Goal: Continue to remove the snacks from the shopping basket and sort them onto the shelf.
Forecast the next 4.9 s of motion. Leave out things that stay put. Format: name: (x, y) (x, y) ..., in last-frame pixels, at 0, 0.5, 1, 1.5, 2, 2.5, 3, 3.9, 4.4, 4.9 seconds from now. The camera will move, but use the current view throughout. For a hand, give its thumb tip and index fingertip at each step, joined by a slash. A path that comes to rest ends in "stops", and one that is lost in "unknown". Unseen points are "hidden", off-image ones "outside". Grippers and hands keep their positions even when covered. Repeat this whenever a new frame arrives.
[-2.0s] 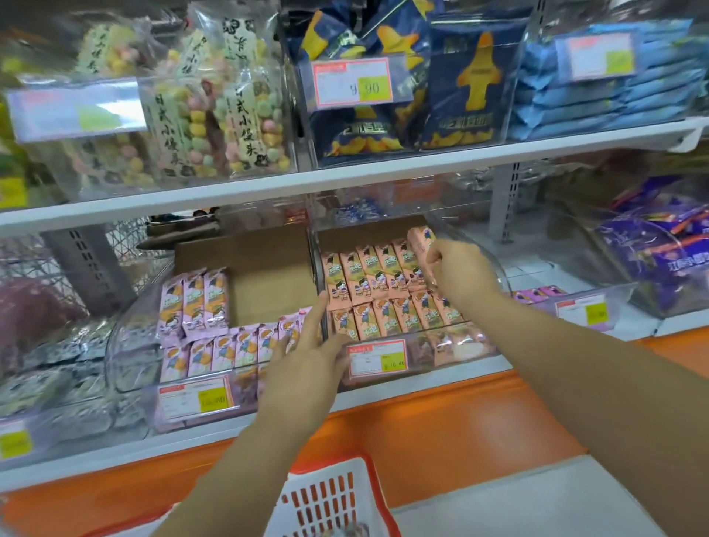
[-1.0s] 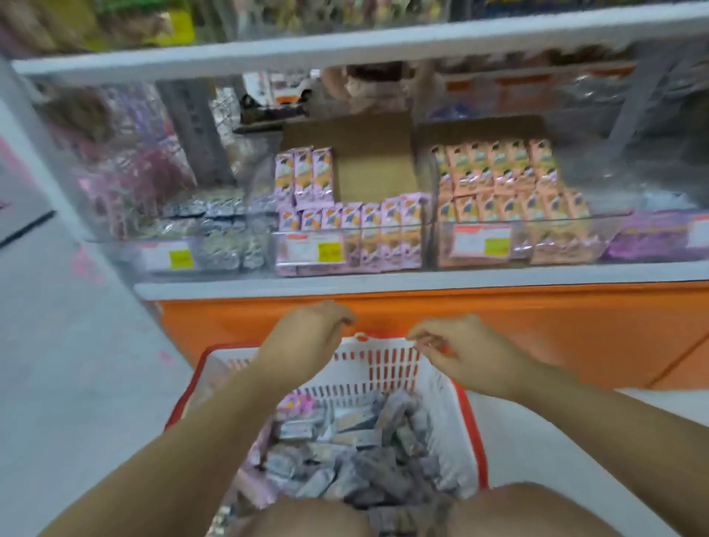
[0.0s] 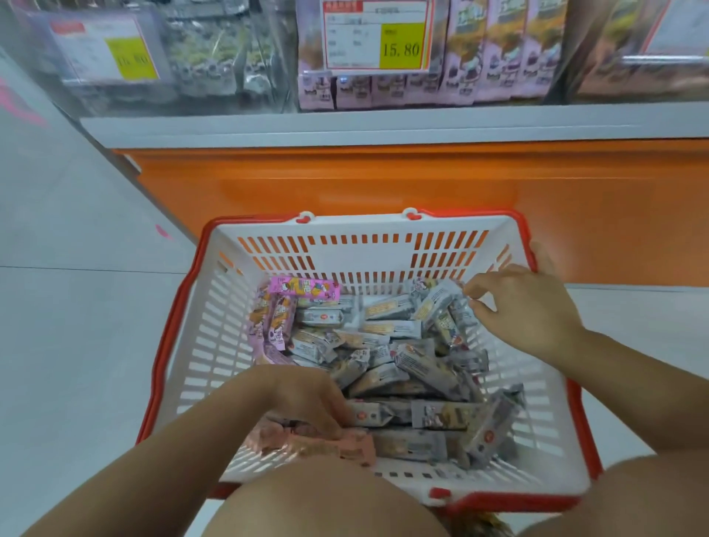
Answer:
orange snack packet: (330, 447) (367, 325) outside outside outside outside outside outside stops
silver-green snack packet: (428, 374) (428, 374) (428, 374) (428, 374) (428, 374) (428, 374) (428, 374) (428, 374) (407, 351) (366, 219)
left hand: (340, 431)/(354, 424) (354, 349)/(363, 329) outside outside outside outside outside (305, 309)/(317, 302) (318, 387)/(323, 367) (348, 228)/(344, 243)
right hand: (469, 290)/(461, 288) (469, 291)/(451, 283) outside outside outside outside outside (434, 327)/(419, 322) (415, 368)/(407, 353) (369, 250)/(365, 195)

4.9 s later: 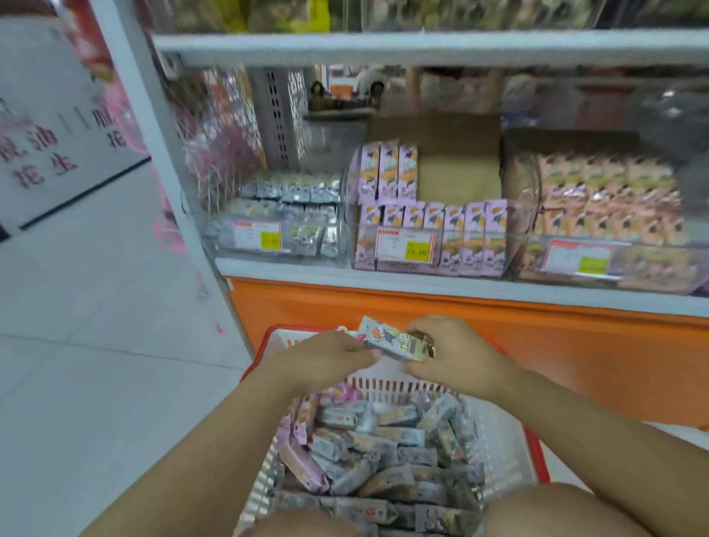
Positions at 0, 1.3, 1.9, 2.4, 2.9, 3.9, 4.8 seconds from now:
silver-green snack packet: (393, 340) (281, 203) (273, 210) (280, 212) stops
silver-green snack packet: hidden hidden hidden hidden (363, 437) (270, 267) (315, 217)
left hand: (384, 345)/(377, 353) (246, 202)/(259, 219) (244, 198)/(241, 221) (260, 310)/(265, 299) (274, 405)/(275, 376) (254, 261)/(274, 254) (310, 211)/(315, 210)
right hand: (394, 360)/(392, 325) (273, 216)/(288, 210) (282, 203)/(271, 196) (316, 325)/(306, 323) (381, 454)/(364, 438) (268, 278)/(254, 255) (329, 216)/(321, 183)

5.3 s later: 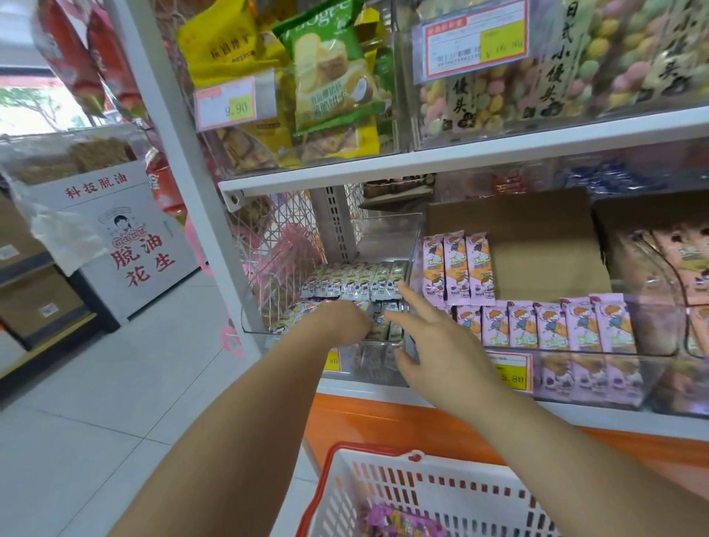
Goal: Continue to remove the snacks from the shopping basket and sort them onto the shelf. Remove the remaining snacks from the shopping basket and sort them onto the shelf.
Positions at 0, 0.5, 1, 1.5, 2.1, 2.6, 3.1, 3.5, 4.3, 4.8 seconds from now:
silver-green snack packet: (377, 324) (356, 324) (356, 324) (356, 324) (356, 324) (356, 324) hidden hidden hidden hidden
silver-green snack packet: hidden outside outside outside (389, 480) (321, 405) (341, 306) (382, 302) (389, 318) (393, 328)
left hand: (364, 316)/(354, 324) (355, 459)/(370, 446) outside outside (377, 515)/(384, 476) (278, 396)/(253, 379) (335, 323)/(332, 305) (394, 299)/(377, 292) (390, 335)/(394, 343) (386, 316)/(397, 323)
right hand: (392, 343)/(376, 298) (377, 453)/(368, 455) outside outside (373, 411)/(423, 455) (321, 385)/(328, 403) (382, 334)/(374, 331) (435, 341)/(424, 325) (430, 336)/(418, 321) (428, 341)/(415, 327)

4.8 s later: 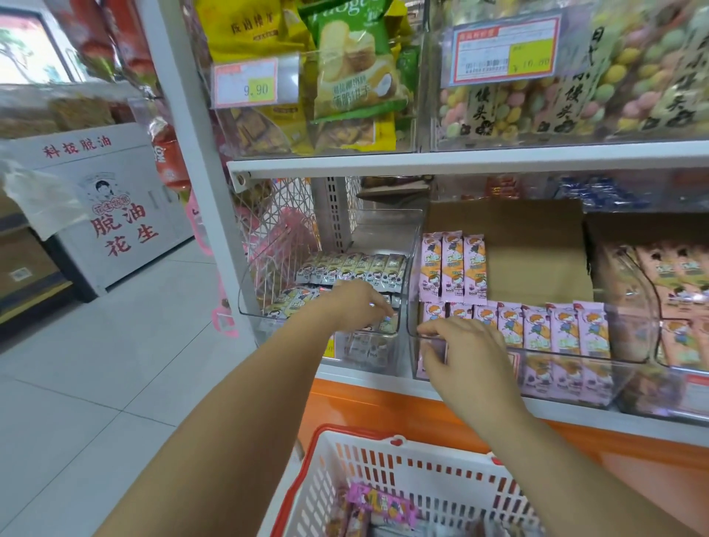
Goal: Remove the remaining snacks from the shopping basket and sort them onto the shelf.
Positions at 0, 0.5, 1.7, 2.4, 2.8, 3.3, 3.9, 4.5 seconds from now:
silver-green snack packet: (387, 319) (364, 326) (364, 326) hidden hidden hidden hidden hidden
silver-green snack packet: hidden hidden outside (327, 350) (380, 296) (386, 304) (392, 312) hidden
left hand: (382, 308)/(392, 315) (324, 425)/(342, 419) outside (338, 359)/(319, 331) (374, 294)/(371, 288) (388, 314)/(394, 312) (379, 325)/(381, 326) (380, 322)/(378, 321)
right hand: (424, 334)/(412, 321) (406, 449)/(392, 440) outside (329, 395)/(332, 374) (422, 344)/(408, 324) (415, 340)/(401, 325) (412, 339)/(399, 328) (408, 341)/(397, 330)

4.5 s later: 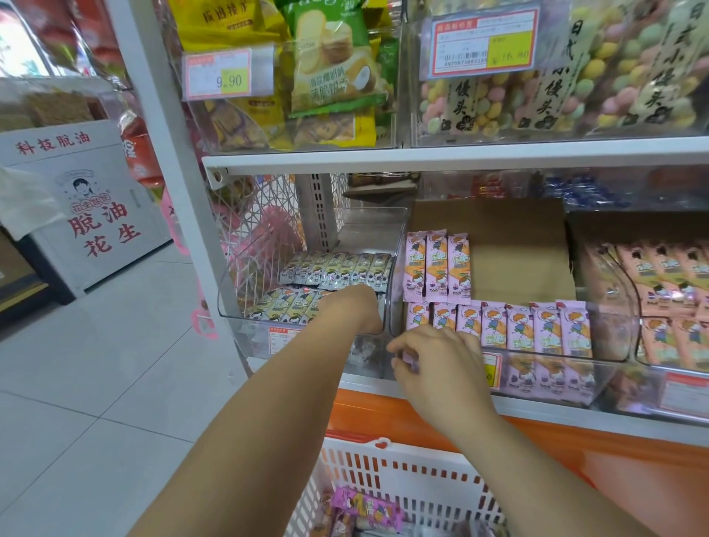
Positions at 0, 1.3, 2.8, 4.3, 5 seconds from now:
silver-green snack packet: hidden (378, 313) (374, 315) (357, 312) (357, 312)
left hand: (363, 323)/(362, 322) (370, 319)/(372, 303) (372, 335)/(377, 309) outside outside
right hand: (390, 343)/(379, 331) (386, 343)/(379, 333) (386, 347)/(378, 337) outside outside

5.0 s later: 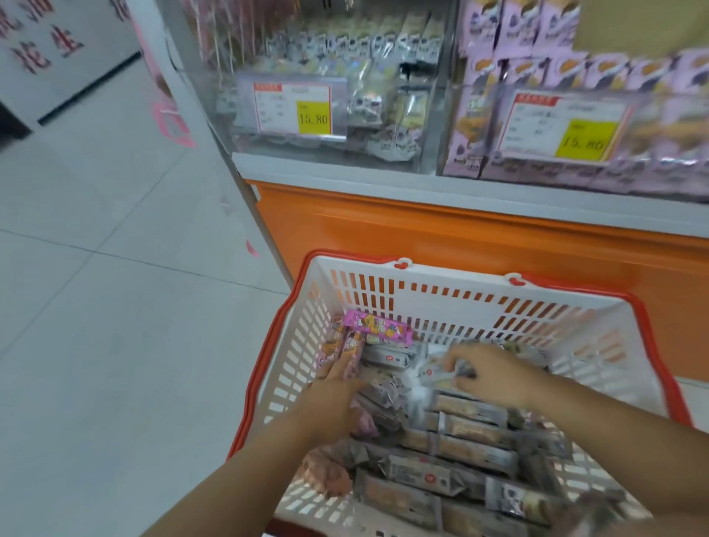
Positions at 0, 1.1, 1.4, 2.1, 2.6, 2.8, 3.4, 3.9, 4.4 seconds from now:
silver-green snack packet: (439, 372) outside outside (397, 40) (405, 92) (408, 86) (399, 102) stops
silver-green snack packet: hidden hidden hidden hidden hidden hidden (519, 380) (505, 380) (483, 346)
left hand: (359, 405)/(373, 372) outside outside (405, 73)/(395, 78) (407, 89)/(409, 82) (405, 69)/(413, 70) (352, 299)/(371, 290) (367, 416)/(377, 383) (390, 333)/(410, 316)
right hand: (450, 378)/(443, 377) (369, 37)/(361, 85) (453, 80)/(443, 44) (448, 90)/(426, 79) (449, 99)/(427, 86) (460, 99)/(433, 90) (494, 347)/(479, 345) (543, 378)/(503, 351) (514, 319)/(544, 335)

